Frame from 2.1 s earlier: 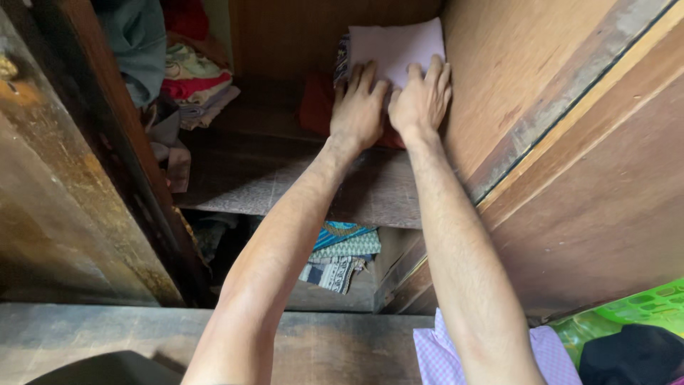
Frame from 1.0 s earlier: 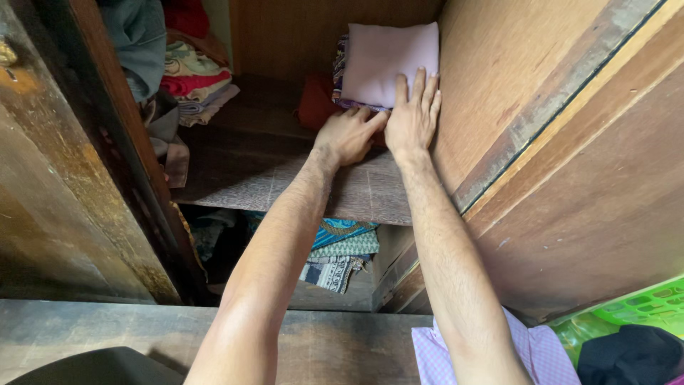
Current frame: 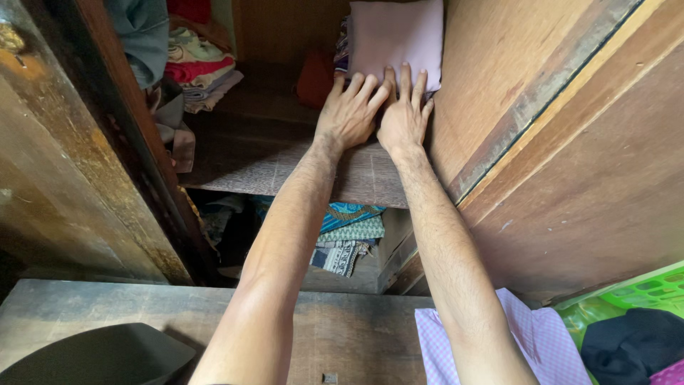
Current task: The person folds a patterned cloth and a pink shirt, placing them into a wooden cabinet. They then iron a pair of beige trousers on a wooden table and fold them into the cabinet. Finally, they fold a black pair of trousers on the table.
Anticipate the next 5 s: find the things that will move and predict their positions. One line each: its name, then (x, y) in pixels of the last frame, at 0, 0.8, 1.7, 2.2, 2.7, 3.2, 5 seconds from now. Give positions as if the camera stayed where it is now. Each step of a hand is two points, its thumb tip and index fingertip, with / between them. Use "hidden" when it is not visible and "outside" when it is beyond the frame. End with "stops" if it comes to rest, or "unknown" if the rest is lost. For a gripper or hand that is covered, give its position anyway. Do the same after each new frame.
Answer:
stack of folded clothes with pale pink top: (393, 45) (397, 47) (389, 102) stops
left hand: (365, 117)/(382, 81) (375, 130)/(373, 89) (402, 291)/(393, 278) outside/(577, 378) outside outside outside
right hand: (387, 122)/(391, 68) (386, 131)/(381, 84) (449, 332)/(434, 303) outside outside outside unknown

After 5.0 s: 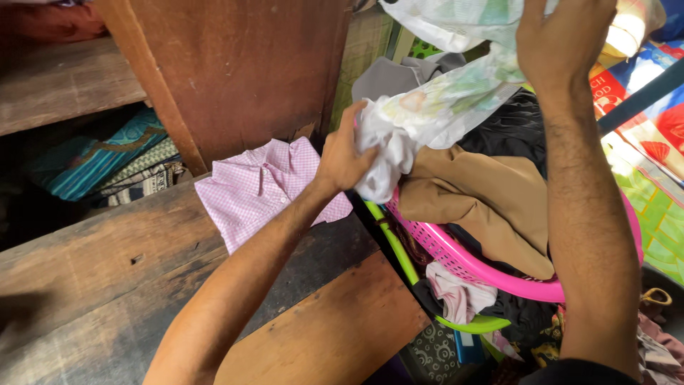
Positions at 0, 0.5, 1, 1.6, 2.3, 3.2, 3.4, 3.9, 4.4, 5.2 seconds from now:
white garment with pastel print: (449, 94) (513, 97) (526, 118) (467, 129) (527, 68) (403, 82) (357, 110) (266, 157) (197, 182) (60, 176)
left hand: (377, 148)/(365, 101) (447, 137)/(440, 98) (462, 144)/(456, 112) (448, 162)/(476, 133) (431, 150)/(422, 106) (321, 44)/(326, 19) (297, 80)/(305, 60) (208, 112)/(205, 94) (136, 146)/(130, 135) (59, 228)/outside

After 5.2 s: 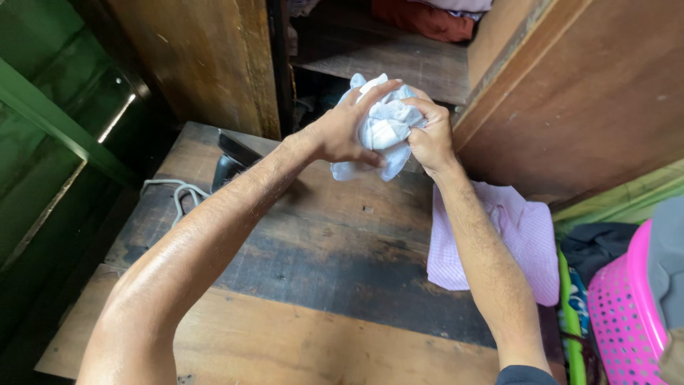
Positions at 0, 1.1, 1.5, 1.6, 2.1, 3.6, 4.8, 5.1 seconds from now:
white garment with pastel print: (379, 126) outside outside outside hidden hidden hidden hidden
left hand: (381, 169)/(399, 80) (283, 60)/(294, 31) (277, 56)/(292, 35) (279, 54)/(291, 35) (277, 51)/(287, 29) (275, 62)/(280, 50) (400, 217)/(404, 196) (423, 239)/(423, 216)
right hand: (394, 125)/(389, 105) (335, 5)/outside outside outside outside/(298, 1) outside (448, 205)/(448, 170) (494, 239)/(498, 208)

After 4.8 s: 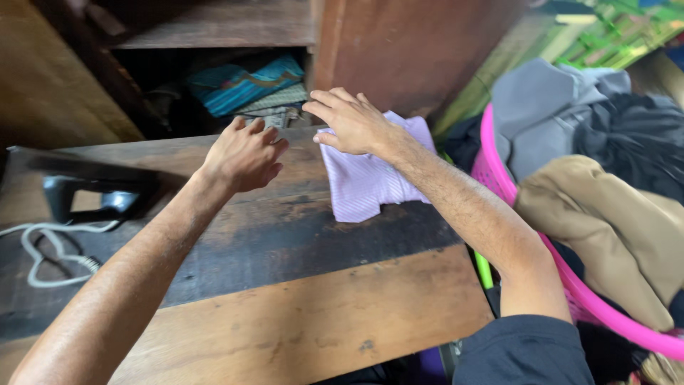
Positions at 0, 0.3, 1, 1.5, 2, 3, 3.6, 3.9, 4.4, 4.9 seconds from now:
beige trousers: (609, 235) (609, 235) (609, 235) (633, 241) (631, 235) (395, 122) (255, 231) (260, 231) stops
left hand: (280, 168)/(278, 147) (314, 182)/(309, 161) (452, 225)/(461, 199) (544, 258)/(577, 210) (543, 229)/(571, 205) (334, 40)/(323, 2) (208, 156)/(198, 149) (203, 148)/(196, 137) (256, 191)/(243, 166) (244, 212)/(230, 181)
right hand: (318, 142)/(308, 108) (375, 161)/(370, 131) (500, 218)/(517, 177) (586, 268)/(623, 246) (640, 259)/(643, 242) (449, 55)/(463, 34) (266, 169)/(270, 150) (273, 154)/(272, 140) (264, 190)/(260, 166) (266, 190)/(266, 159)

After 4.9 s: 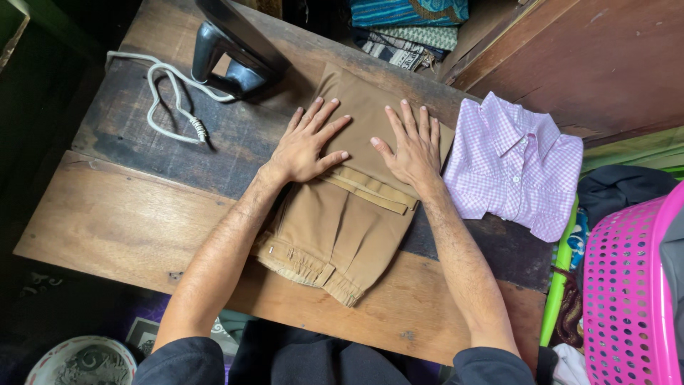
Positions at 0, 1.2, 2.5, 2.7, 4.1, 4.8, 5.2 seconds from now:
black clothes iron with white cord: (235, 50) (235, 50) (268, 10) (297, 10) (364, 139) (371, 95) (398, 115)
left hand: (347, 157)/(347, 117) (273, 100)/(274, 94) (213, 86)/(209, 69) (236, 92)/(223, 73) (316, 148)/(310, 139) (318, 148)/(314, 140) (320, 145)/(316, 136)
right hand: (375, 142)/(390, 108) (297, 110)/(294, 90) (221, 63)/(228, 38) (266, 34)/(269, 12) (356, 122)/(376, 113) (358, 60)/(387, 56) (387, 83)/(419, 83)

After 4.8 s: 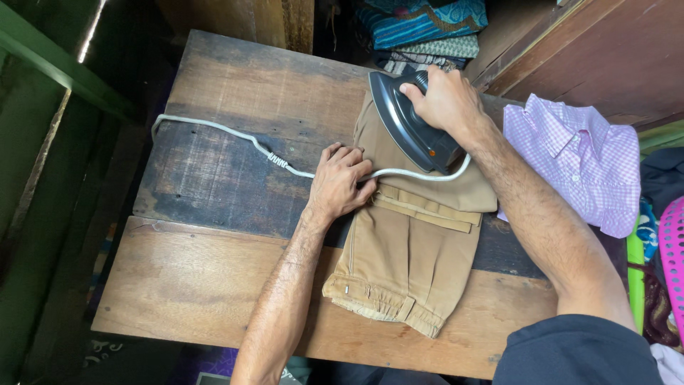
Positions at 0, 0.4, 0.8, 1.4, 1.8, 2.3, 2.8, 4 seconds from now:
black clothes iron with white cord: (415, 120) (443, 136) (476, 152) (503, 171) (513, 195) (541, 246) (508, 200) (488, 158)
left hand: (372, 180)/(367, 173) (372, 176)/(367, 168) (370, 176)/(365, 170) (372, 178)/(366, 171) (395, 204)/(376, 185) (457, 186)/(451, 168) (467, 180)/(456, 144) (457, 175)/(446, 142)
right hand: (403, 89)/(427, 80) (433, 106)/(462, 101) (467, 121)/(501, 110) (502, 141)/(539, 130) (516, 162)/(550, 155) (539, 215)/(570, 209) (513, 176)/(539, 166) (497, 128)/(528, 117)

